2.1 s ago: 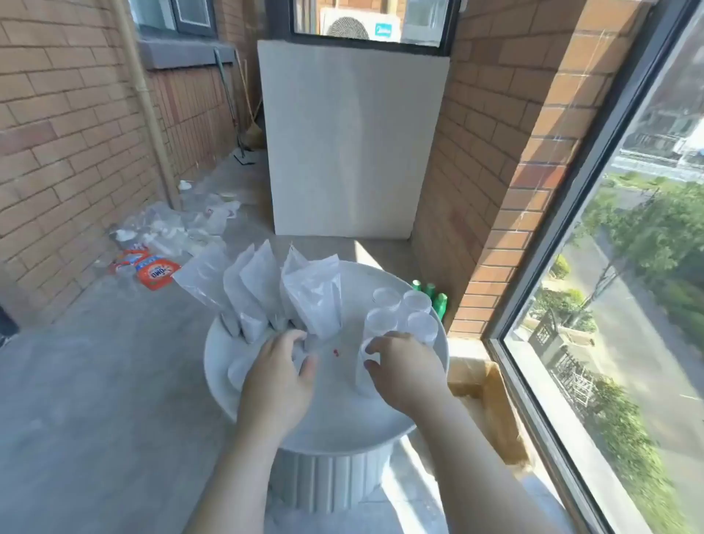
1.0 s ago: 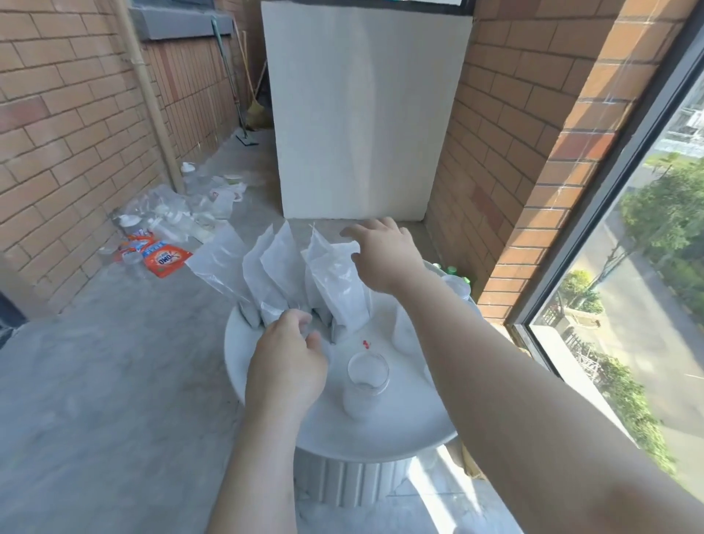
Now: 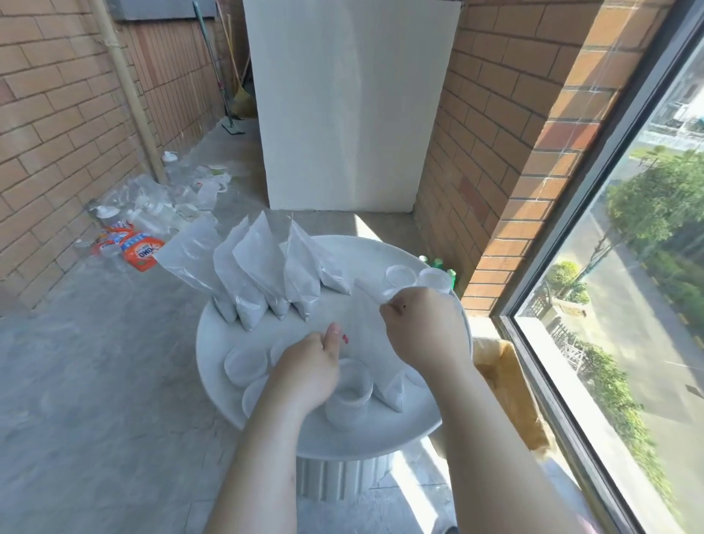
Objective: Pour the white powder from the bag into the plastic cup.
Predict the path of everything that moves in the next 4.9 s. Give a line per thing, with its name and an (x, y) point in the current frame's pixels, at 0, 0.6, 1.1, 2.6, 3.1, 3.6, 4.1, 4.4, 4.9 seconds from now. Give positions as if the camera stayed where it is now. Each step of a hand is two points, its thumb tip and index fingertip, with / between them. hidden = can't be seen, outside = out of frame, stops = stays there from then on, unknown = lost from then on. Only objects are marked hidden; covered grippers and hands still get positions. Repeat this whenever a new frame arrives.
translucent bag of white powder: (377, 344) (385, 353) (389, 359) (383, 358) (388, 355) (408, 354) (409, 348) (421, 292) (414, 286)
left hand: (332, 321)/(333, 360) (369, 305)/(364, 315) (375, 307)/(362, 313) (366, 335)/(347, 315) (349, 321)/(339, 315) (417, 345)/(418, 320) (400, 315)/(399, 331) (423, 271)/(429, 278) (445, 260)/(427, 234)
right hand: (397, 306)/(409, 329) (398, 314)/(394, 335) (383, 321)/(381, 334) (389, 335)/(388, 349) (426, 312)/(425, 325) (434, 311)/(433, 323) (441, 309)/(432, 349) (454, 310)/(427, 375) (439, 286)/(388, 312)

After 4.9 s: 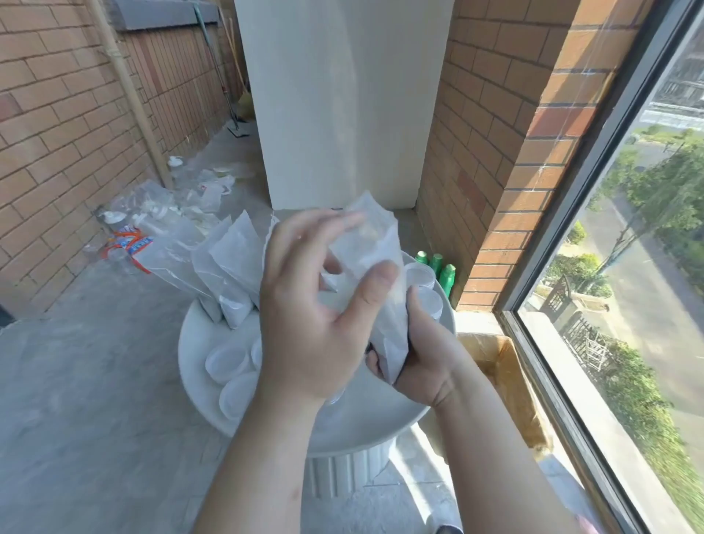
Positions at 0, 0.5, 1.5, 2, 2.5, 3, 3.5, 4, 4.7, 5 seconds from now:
clear plastic cup: hidden (329, 378) (307, 376) stops
translucent bag of white powder: (374, 281) (400, 263) (386, 298) (382, 311) (369, 315) (366, 316) (365, 316) (370, 319) stops
left hand: (380, 252)/(366, 226) (347, 402)/(330, 335) (397, 358)/(401, 316) (396, 368)/(398, 326) (396, 367)/(396, 324) stops
right hand: (410, 280)/(359, 308) (452, 269)/(410, 276) (449, 271)/(442, 295) (437, 274)/(436, 298) (420, 277)/(422, 291) (418, 278)/(418, 289) (418, 278)/(418, 287) (447, 270)/(419, 274) (454, 266)/(439, 267) (451, 265)/(441, 273)

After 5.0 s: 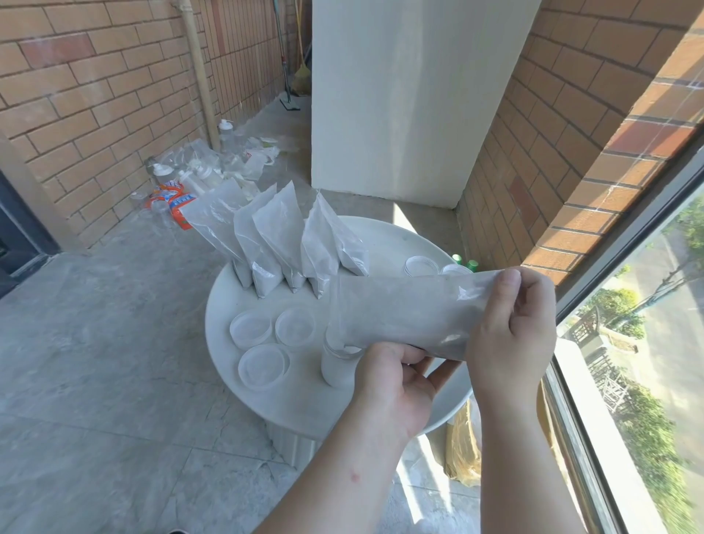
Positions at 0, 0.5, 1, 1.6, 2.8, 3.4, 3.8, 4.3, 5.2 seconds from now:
translucent bag of white powder: (410, 314) (405, 311) (397, 305) (396, 302) (392, 303) (390, 302) stops
left hand: (428, 369)/(435, 320) (429, 366)/(435, 319) (426, 359)/(433, 317) (421, 361)/(423, 318) (420, 359)/(422, 322) (421, 361)/(423, 322) (419, 362)/(421, 320) (435, 352)/(439, 313) (429, 352)/(436, 313)
right hand: (512, 273)/(497, 280) (505, 269)/(484, 268) (486, 275)/(468, 284) (485, 270)/(466, 279) (481, 271)/(465, 281) (480, 270)/(464, 281) (477, 271)/(462, 280) (479, 272)/(463, 278) (469, 278)/(462, 288)

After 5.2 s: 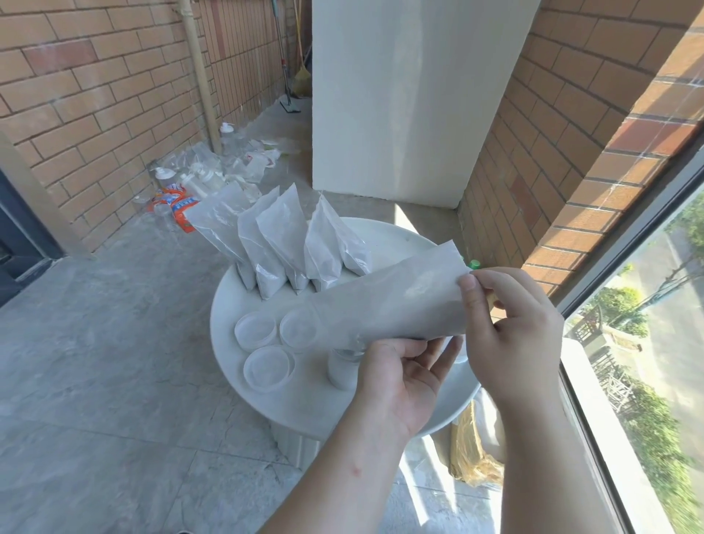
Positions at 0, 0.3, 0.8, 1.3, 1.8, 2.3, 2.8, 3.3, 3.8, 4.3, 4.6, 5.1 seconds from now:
translucent bag of white powder: (392, 299) (388, 298) (388, 298) (384, 297) (387, 298) (386, 293) (383, 289) (379, 292) (382, 289) (379, 292) (382, 291) (383, 287)

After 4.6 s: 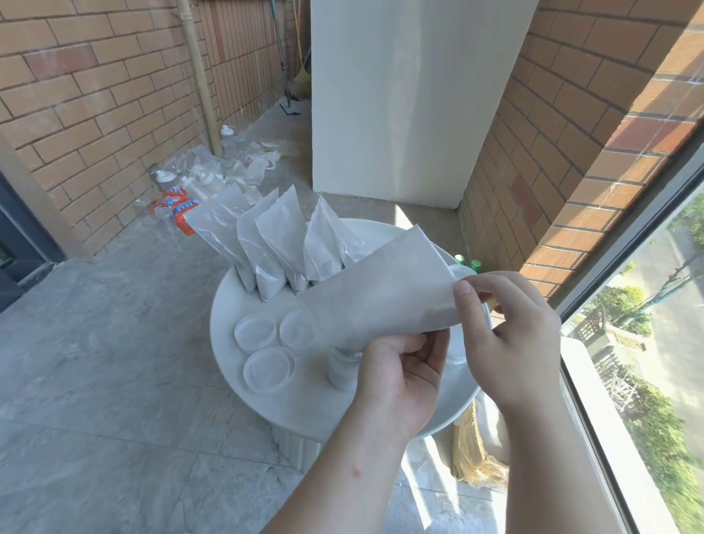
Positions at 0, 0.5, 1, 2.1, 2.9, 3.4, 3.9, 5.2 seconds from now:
translucent bag of white powder: (381, 292) (381, 287) (378, 285) (369, 281) (369, 276) (362, 284) (355, 290) (368, 283)
left hand: (436, 341)/(436, 308) (431, 349)/(435, 315) (432, 351)/(439, 318) (433, 357)/(429, 322) (429, 356)/(428, 325) (430, 359)/(426, 321) (427, 363)/(421, 320) (421, 332)/(423, 317)
right hand: (466, 284)/(458, 292) (471, 275)/(463, 286) (471, 271)/(462, 281) (448, 254)/(443, 267) (448, 251)/(444, 265) (442, 252)/(439, 266) (438, 254)/(435, 269) (447, 260)/(442, 271)

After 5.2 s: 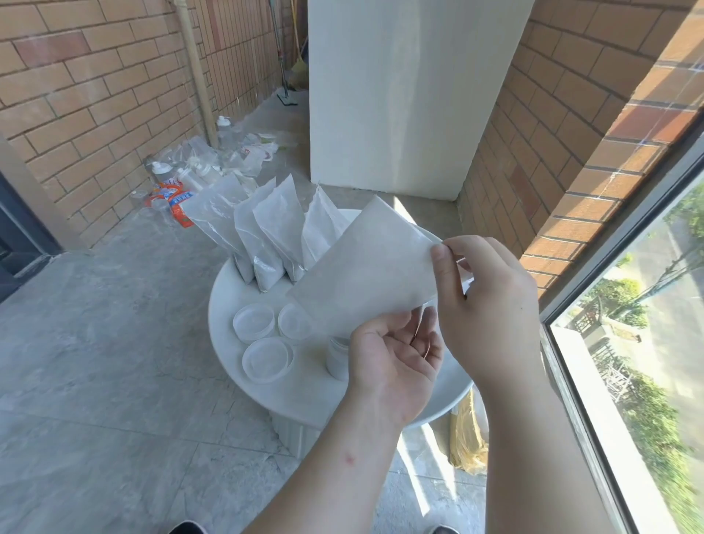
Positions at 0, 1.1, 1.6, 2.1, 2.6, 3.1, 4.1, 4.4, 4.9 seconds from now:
translucent bag of white powder: (366, 271) (378, 263) (369, 265) (375, 266) (373, 267) (349, 260) (353, 265) (380, 259) (458, 266)
left hand: (419, 320)/(422, 305) (425, 310)/(427, 296) (425, 311)/(429, 300) (420, 303)/(427, 292) (422, 310)/(430, 290) (430, 342)/(426, 314) (428, 349)/(426, 317) (422, 324)/(421, 302) (401, 273)/(410, 279)
right hand: (446, 247)/(440, 258) (462, 272)/(454, 274) (453, 278)/(448, 281) (449, 275)/(444, 278) (438, 277)/(438, 276) (421, 265)/(416, 268) (432, 259)/(426, 264) (477, 256)/(470, 255) (519, 316)/(530, 300)

